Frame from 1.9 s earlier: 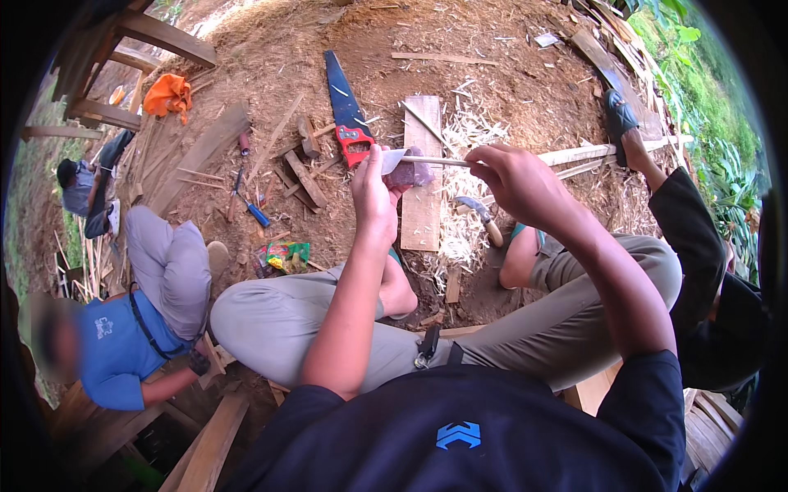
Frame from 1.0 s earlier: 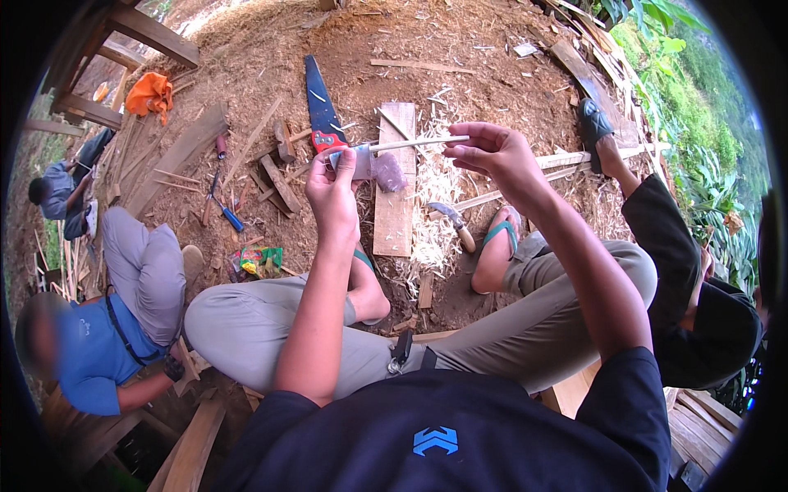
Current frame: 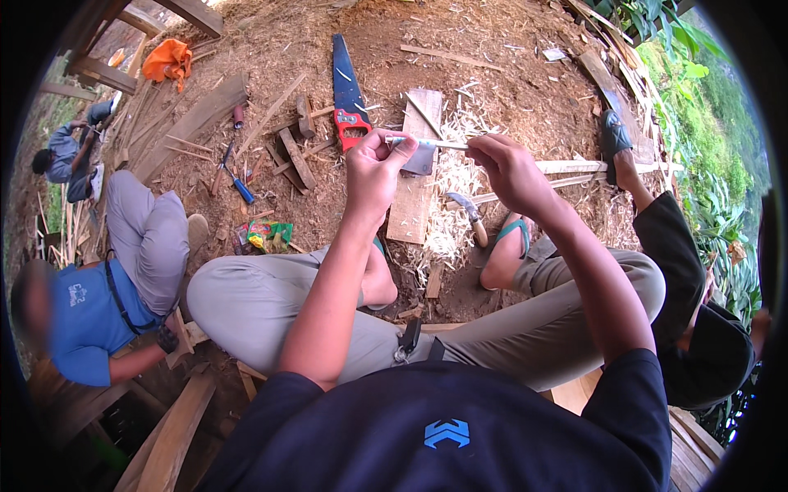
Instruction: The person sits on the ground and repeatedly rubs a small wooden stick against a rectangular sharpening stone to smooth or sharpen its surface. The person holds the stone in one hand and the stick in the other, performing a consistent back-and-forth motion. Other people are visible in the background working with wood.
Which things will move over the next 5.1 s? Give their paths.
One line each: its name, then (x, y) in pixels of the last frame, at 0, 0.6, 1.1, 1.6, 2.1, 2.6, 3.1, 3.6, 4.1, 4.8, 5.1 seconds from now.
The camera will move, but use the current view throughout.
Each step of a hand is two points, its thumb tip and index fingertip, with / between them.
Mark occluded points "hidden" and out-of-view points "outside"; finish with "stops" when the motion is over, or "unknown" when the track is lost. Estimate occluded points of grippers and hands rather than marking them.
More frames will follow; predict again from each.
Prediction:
thin wooden stick: (441, 144) (436, 141) (437, 147) (464, 137) (518, 105) (519, 105) (517, 108) (466, 151) (444, 157) stops
small grey folded sandpaper: (416, 155) (408, 152) (408, 156) (362, 142) (381, 148) (382, 147) (391, 150) (389, 144) (402, 148) (426, 164) (424, 164)
left hand: (411, 137)/(409, 140) (403, 133)/(403, 137) (399, 135)/(399, 140) (351, 126)/(355, 129) (371, 132)/(372, 134) (373, 131)/(374, 132) (384, 132)/(387, 136) (377, 127)/(380, 127) (401, 132)/(401, 131) (432, 150)/(429, 148) (432, 147)/(427, 152)
right hand: (479, 155)/(473, 151) (475, 154)/(474, 150) (473, 163)/(471, 156) (479, 146)/(481, 138) (515, 114)/(504, 106) (519, 110)/(510, 104) (516, 115)/(506, 107) (473, 165)/(465, 162) (471, 169)/(465, 162) (474, 172)/(477, 171) (471, 172)/(473, 165)

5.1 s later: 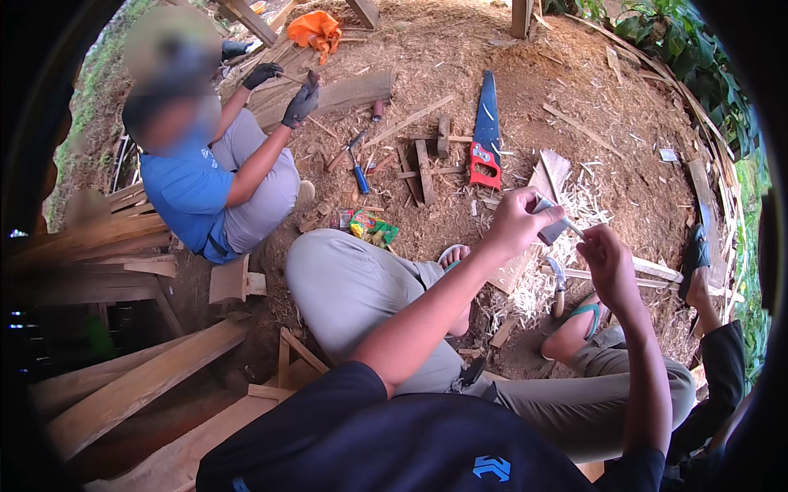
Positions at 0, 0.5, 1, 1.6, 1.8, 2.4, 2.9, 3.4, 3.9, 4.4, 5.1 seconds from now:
thin wooden stick: (573, 225) (569, 229) (575, 235) (573, 222) (565, 219) (563, 221) (568, 228) (563, 225) (555, 227) (558, 226) (554, 232)
small grey folded sandpaper: (552, 224) (551, 223) (559, 231) (556, 215) (541, 206) (541, 206) (549, 213) (542, 212) (534, 209) (536, 208) (531, 218)
left hand: (564, 211)/(557, 214) (563, 207)/(557, 215) (576, 232)/(570, 230) (569, 208)/(573, 212) (551, 195)/(557, 205) (555, 197)/(559, 206) (560, 201)/(566, 210) (553, 202)/(558, 210) (544, 197)/(549, 207) (549, 200)/(553, 206) (542, 208)/(541, 212)
right hand: (587, 245)/(589, 240) (583, 244)/(572, 254) (575, 242)/(570, 241) (581, 242)/(582, 237) (581, 243)/(581, 239) (578, 241)/(575, 245) (583, 247)/(575, 257) (577, 242)/(571, 253) (564, 243)/(564, 258) (567, 242)/(566, 257) (558, 245)/(557, 245)

